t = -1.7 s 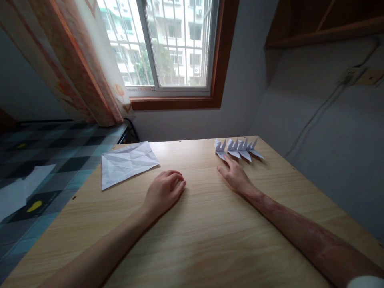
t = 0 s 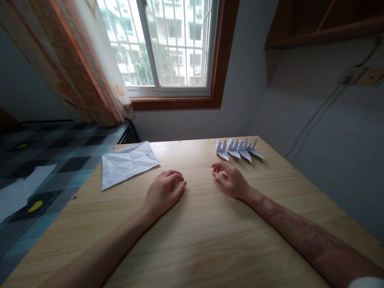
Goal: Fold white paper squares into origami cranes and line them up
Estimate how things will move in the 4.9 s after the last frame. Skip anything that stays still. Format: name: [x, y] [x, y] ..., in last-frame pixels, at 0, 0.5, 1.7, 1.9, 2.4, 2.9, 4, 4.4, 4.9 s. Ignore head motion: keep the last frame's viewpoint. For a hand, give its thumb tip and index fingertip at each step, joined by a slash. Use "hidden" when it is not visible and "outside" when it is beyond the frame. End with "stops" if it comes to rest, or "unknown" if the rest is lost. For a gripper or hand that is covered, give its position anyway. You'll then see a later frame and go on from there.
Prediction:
creased white paper square: [128, 163] [128, 163] [174, 172] [181, 173] [188, 181] [189, 176] [191, 177] stops
right hand: [214, 174]/[211, 169] [207, 190]/[198, 176] [210, 190]/[201, 168] [212, 192]/[198, 173] [212, 193]/[197, 182] [209, 185]/[202, 184] [207, 194]/[196, 176] [205, 195]/[197, 174] [206, 190]/[199, 174]

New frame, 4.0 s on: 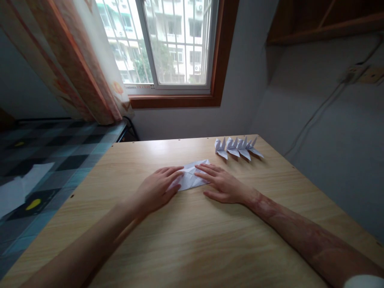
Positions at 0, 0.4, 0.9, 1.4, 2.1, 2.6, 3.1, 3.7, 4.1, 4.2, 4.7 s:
creased white paper square: [189, 176] [191, 177] [190, 177] [189, 178] [197, 182] [194, 185] [195, 185] [196, 185] [192, 181] stops
left hand: [179, 184]/[184, 176] [182, 196]/[192, 179] [180, 190]/[184, 185] [178, 172]/[176, 176] [189, 193]/[196, 186] [189, 194]/[196, 183] [191, 195]/[199, 185] [189, 198]/[198, 194] [195, 205]/[192, 190] [196, 206]/[192, 188] [196, 206]/[194, 193]
right hand: [205, 193]/[194, 174] [203, 193]/[196, 172] [204, 188]/[198, 173] [210, 171]/[208, 173] [207, 178]/[206, 163] [207, 190]/[194, 184] [205, 186]/[203, 193] [207, 183]/[204, 190] [207, 195]/[200, 199] [207, 193]/[198, 194] [205, 187]/[201, 186]

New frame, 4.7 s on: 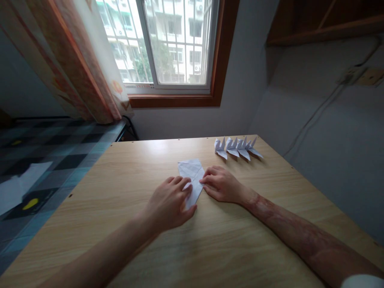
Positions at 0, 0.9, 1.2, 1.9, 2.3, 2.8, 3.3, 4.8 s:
creased white paper square: [194, 180] [195, 173] [197, 179] [194, 184] [194, 186] [195, 185] [195, 184] [193, 192]
left hand: [195, 206]/[193, 193] [181, 175]/[178, 180] [181, 186]/[171, 191] [186, 193]/[194, 183] [191, 196]/[199, 181] [189, 195]/[195, 183] [186, 193]/[193, 182] [184, 189]/[189, 182]
right hand: [204, 187]/[200, 186] [210, 172]/[211, 161] [208, 173]/[208, 159] [206, 186]/[194, 181] [204, 188]/[194, 188] [203, 188]/[196, 187] [207, 181]/[208, 187] [202, 189]/[192, 175]

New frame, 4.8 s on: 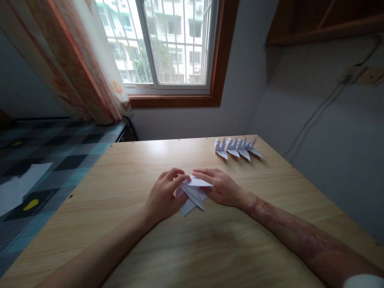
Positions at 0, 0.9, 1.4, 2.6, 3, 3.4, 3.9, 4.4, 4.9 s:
left hand: [184, 189]/[189, 182] [192, 206]/[186, 195] [185, 188]/[189, 190] [191, 193]/[192, 192] [186, 188]/[191, 189] [186, 189]/[187, 181] [182, 183]/[183, 177] [184, 188]/[184, 181] [189, 196]/[191, 187]
right hand: [202, 189]/[192, 175] [202, 211]/[196, 192] [201, 192]/[197, 179] [202, 185]/[202, 174] [203, 185]/[201, 176] [205, 185]/[200, 177] [201, 185]/[205, 179] [204, 181]/[208, 182] [203, 185]/[207, 186]

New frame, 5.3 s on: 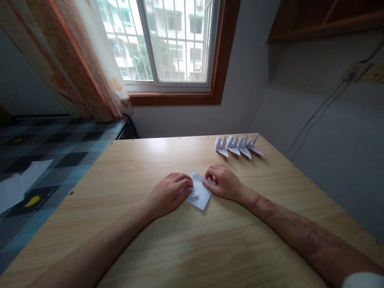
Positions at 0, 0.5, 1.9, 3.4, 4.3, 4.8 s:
left hand: [190, 190]/[193, 190] [192, 196]/[196, 187] [189, 191]/[194, 176] [191, 195]/[191, 197] [188, 206]/[194, 202] [188, 203]/[189, 203]
right hand: [204, 182]/[209, 183] [203, 182]/[212, 183] [202, 195]/[190, 188] [202, 189]/[199, 185] [210, 198]/[205, 202] [206, 203]/[202, 204]

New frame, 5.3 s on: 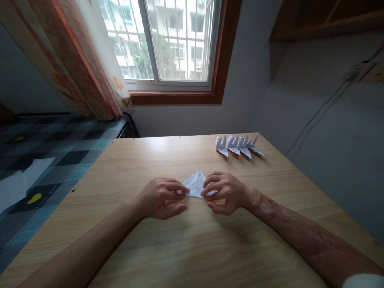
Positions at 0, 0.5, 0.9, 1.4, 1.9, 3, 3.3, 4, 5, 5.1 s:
left hand: [185, 207]/[184, 205] [185, 198]/[185, 199] [187, 196]/[182, 198] [184, 192]/[190, 194] [185, 195]/[190, 197] [187, 197]/[193, 185] [189, 199]/[193, 190] [188, 191]/[192, 192] [190, 195]/[193, 189] [190, 195]/[193, 189]
right hand: [210, 204]/[209, 208] [205, 195]/[209, 200] [203, 186]/[197, 171] [202, 187]/[198, 169] [202, 190]/[196, 181] [204, 180]/[200, 173] [202, 185]/[199, 173] [208, 175]/[209, 176] [206, 176]/[204, 177] [206, 176]/[204, 178]

